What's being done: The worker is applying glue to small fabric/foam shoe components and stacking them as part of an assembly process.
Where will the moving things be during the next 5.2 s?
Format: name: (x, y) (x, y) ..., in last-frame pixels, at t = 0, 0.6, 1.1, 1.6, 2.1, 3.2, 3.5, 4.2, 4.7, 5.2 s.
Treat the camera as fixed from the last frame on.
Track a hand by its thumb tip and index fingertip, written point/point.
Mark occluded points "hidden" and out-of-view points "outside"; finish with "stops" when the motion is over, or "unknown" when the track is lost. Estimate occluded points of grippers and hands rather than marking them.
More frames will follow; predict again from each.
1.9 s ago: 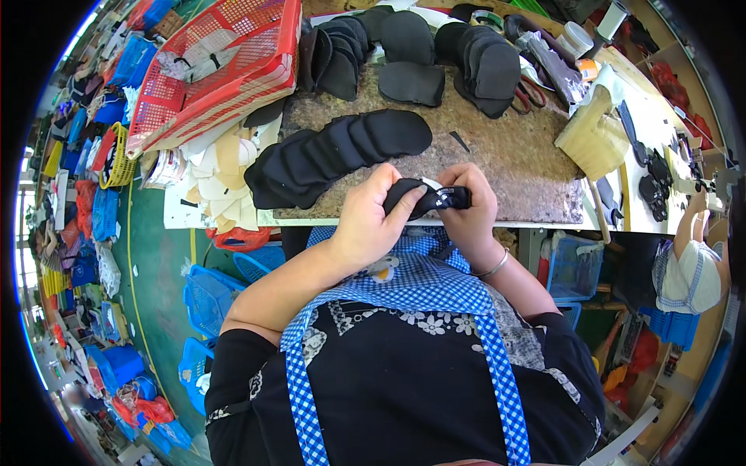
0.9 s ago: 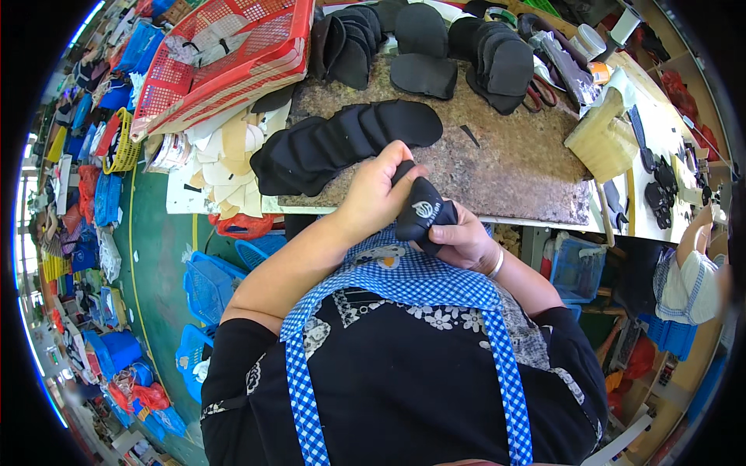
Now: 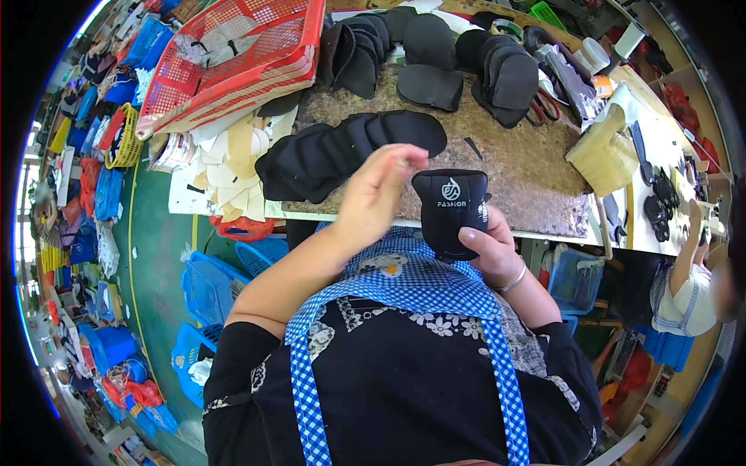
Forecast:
black shoe tongue with logo: (451, 212) (438, 221) (442, 181) (429, 195) (445, 225) (432, 129) (443, 128) stops
black shoe tongue with logo: hidden hidden hidden hidden hidden (426, 88) (452, 85) (470, 138) (437, 182) (447, 187)
black shoe tongue with logo: (430, 87) (430, 87) (430, 87) (430, 87) (430, 87) (434, 76) (469, 74) (528, 146) (528, 153) (528, 153)
white foam pad: hidden hidden hidden hidden hidden hidden hidden (445, 154) (461, 182) (528, 150)
left hand: (416, 173)/(420, 152) (427, 223)/(423, 191) (412, 203)/(421, 197) (404, 225)/(413, 210) (425, 225)/(423, 217) (421, 172)/(420, 142) (444, 147)/(418, 105) (445, 132)/(446, 109) (450, 203)/(445, 157) (436, 167)/(438, 143)
right hand: (464, 233)/(438, 209) (450, 219)/(447, 200) (463, 208)/(457, 196) (436, 229)/(430, 189) (442, 225)/(440, 215) (461, 106)/(459, 94) (492, 119)/(496, 109) (521, 174)/(533, 160) (463, 197)/(469, 180) (461, 197)/(453, 181)

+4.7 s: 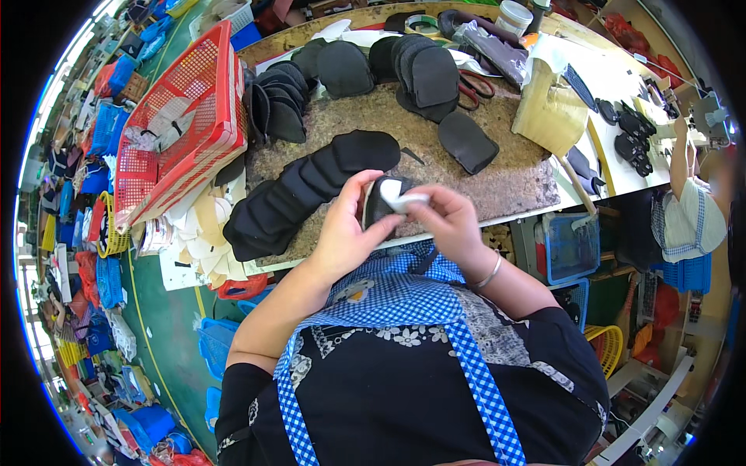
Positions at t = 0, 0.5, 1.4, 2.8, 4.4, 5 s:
black shoe tongue with logo: (382, 204) (393, 206) (408, 210) (381, 242) (380, 196) (390, 212)
white foam pad: (402, 198) (464, 141) stops
left hand: (401, 220)/(382, 178) (375, 191)/(371, 167) (387, 216)/(383, 214) (361, 200)/(359, 193) (357, 125)/(354, 129) (374, 210)/(373, 183)
right hand: (410, 211)/(410, 193) (407, 212)/(397, 198) (407, 211)/(406, 195) (385, 253)/(369, 254) (379, 217)/(376, 198) (418, 194)/(392, 190)

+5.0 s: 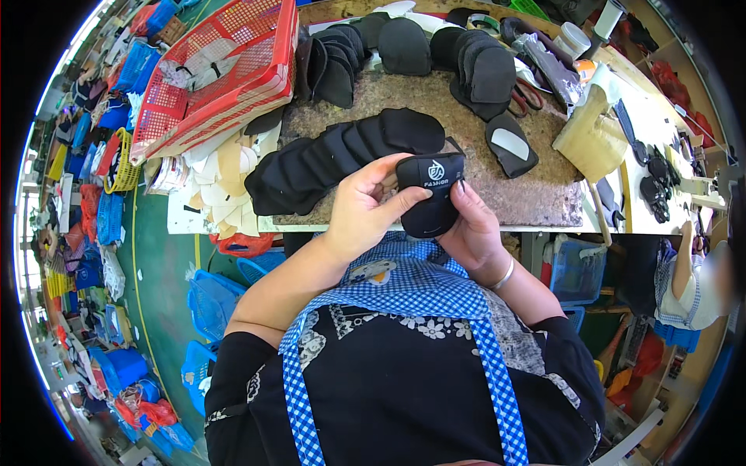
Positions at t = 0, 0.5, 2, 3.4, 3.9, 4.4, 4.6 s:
black shoe tongue with logo: (429, 193) (424, 208) (447, 120) (413, 126) stops
black shoe tongue with logo: (511, 146) (511, 146) (511, 146) (515, 147) (510, 151) (475, 199) (461, 208)
white foam pad: (509, 143) (509, 143) (548, 149) (558, 194) (540, 185) (488, 205) (471, 195)
left hand: (416, 187)/(420, 161) (413, 203)/(411, 186) (426, 123)/(434, 113) (507, 190)/(512, 177) (487, 180)/(495, 171) (457, 164)/(460, 162) (439, 174)/(443, 173)
right hand: (460, 182)/(434, 173) (448, 185)/(434, 180) (535, 158)/(533, 153) (554, 206)/(558, 196) (553, 189)/(547, 182) (504, 202)/(493, 198) (485, 193)/(475, 190)

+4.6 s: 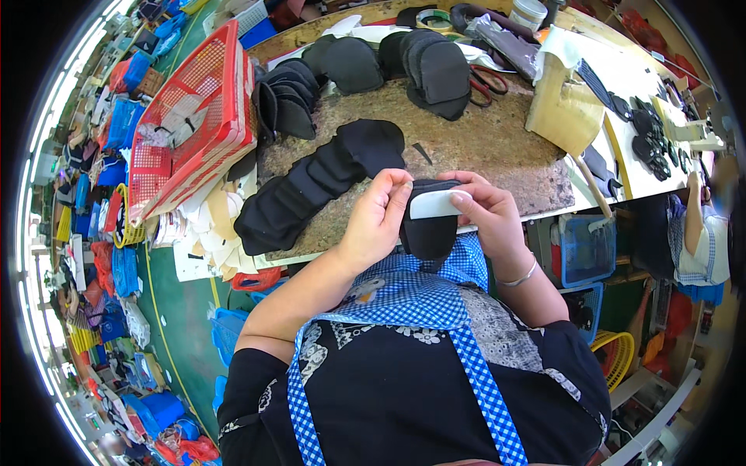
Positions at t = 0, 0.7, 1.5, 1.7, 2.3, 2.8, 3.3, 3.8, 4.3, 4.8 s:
black shoe tongue with logo: (430, 219) (422, 231) (417, 224) (421, 217) (401, 239) (401, 241) (406, 241) (415, 238) (430, 196) (417, 227)
white foam pad: (437, 204) (424, 211) hidden hidden hidden hidden hidden hidden hidden hidden
left hand: (406, 187)/(411, 185) (409, 214)/(402, 197) (429, 232)/(422, 216) (405, 205)/(415, 202) (375, 182)/(380, 184) (378, 188)/(379, 189) (397, 158)/(396, 167) (421, 162)/(416, 172) (396, 185)/(410, 166) (403, 204)/(411, 188)
right hand: (455, 197)/(446, 196) (440, 209)/(451, 204) (411, 252)/(414, 198) (432, 218)/(420, 200) (413, 234)/(393, 242) (406, 240)/(390, 235) (405, 244)/(388, 238) (420, 257)/(396, 233) (458, 186)/(426, 175) (437, 198)/(432, 196)

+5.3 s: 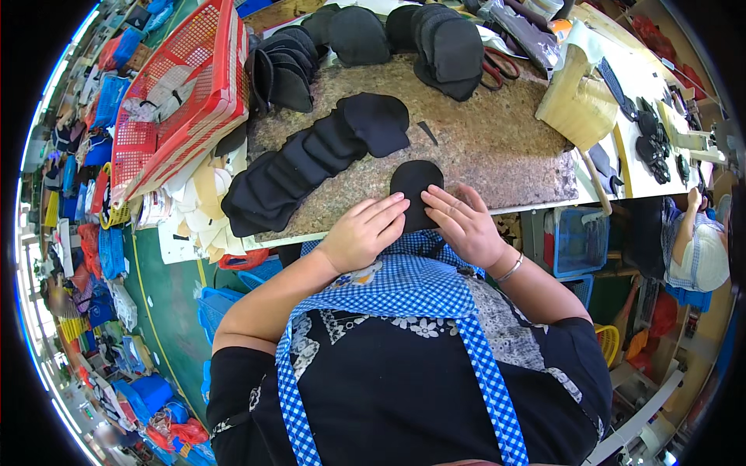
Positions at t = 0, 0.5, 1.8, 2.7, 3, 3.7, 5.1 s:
black shoe tongue with logo: (416, 193) (432, 177) hidden hidden hidden hidden hidden
black shoe tongue with logo: (457, 50) (457, 50) (469, 64) (437, 138) (408, 163) (413, 179) (387, 232)
left hand: (394, 232)/(401, 220) (395, 185)/(407, 172) (429, 80)/(448, 59) (437, 190)/(419, 160) (421, 185)/(404, 166) (399, 186)/(403, 184) (385, 167)/(383, 165)
right hand: (443, 228)/(433, 212) (451, 190)/(437, 161) (477, 93)/(486, 87) (433, 158)/(444, 141) (406, 209)/(418, 167) (423, 175)/(410, 163) (400, 247)/(378, 234)

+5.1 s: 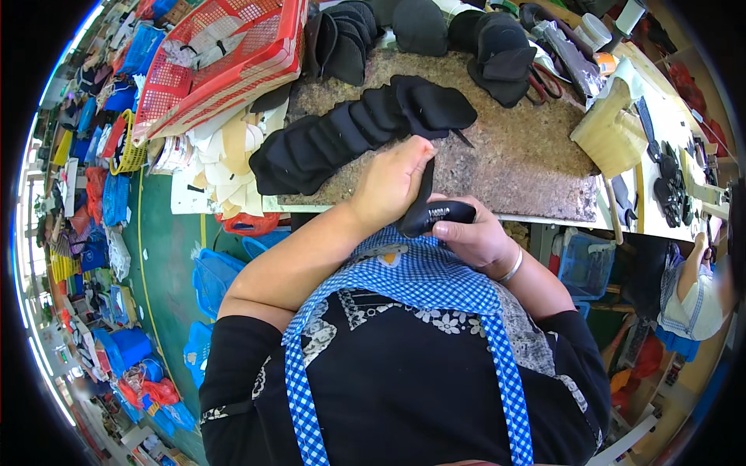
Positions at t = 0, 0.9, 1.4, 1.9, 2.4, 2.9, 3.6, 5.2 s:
black shoe tongue with logo: (429, 209) (439, 182) (449, 171) (448, 179) (448, 197) (446, 179) (452, 216) hidden
small stack of black fabric tongues: (506, 76) (506, 76) (506, 76) (506, 76) (506, 76) (506, 76) (506, 76) (520, 115)
left hand: (428, 151)/(425, 149) (425, 125)/(424, 139) (420, 111)/(422, 102) (425, 169)/(432, 141) (426, 189)/(434, 161) (418, 212)/(428, 201) (431, 205)/(434, 190) (506, 115)/(499, 89)
right hand: (433, 228)/(413, 213) (434, 199)/(431, 178) (492, 157)/(437, 147) (492, 183)/(481, 164) (464, 187)/(459, 172) (457, 227)/(449, 195) (477, 200)/(462, 196) (536, 105)/(531, 103)

